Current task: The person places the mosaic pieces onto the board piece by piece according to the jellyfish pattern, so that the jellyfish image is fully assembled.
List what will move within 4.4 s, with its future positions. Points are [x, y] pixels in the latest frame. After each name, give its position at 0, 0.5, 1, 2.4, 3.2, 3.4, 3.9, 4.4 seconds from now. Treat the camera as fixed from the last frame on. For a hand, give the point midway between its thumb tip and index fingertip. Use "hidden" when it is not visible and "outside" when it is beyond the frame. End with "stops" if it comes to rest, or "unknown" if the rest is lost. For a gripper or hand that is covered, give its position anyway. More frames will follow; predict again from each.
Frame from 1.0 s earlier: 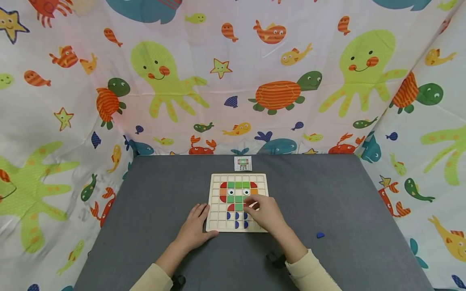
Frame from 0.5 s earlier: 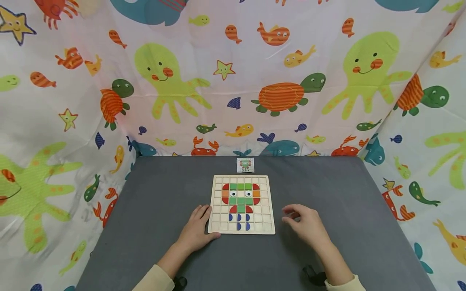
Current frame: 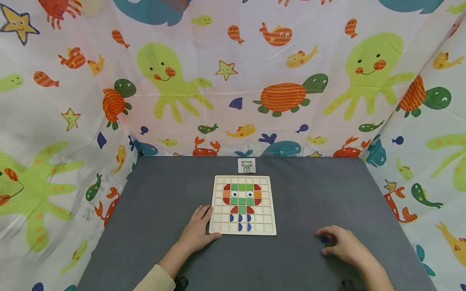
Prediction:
blue semicircle mosaic piece: [324, 239] [330, 242] hidden hidden hidden hidden [234, 225] [231, 228]
right hand: [318, 241] [324, 243] [319, 238] [287, 216] [255, 215] [249, 216] [236, 221] [233, 223]

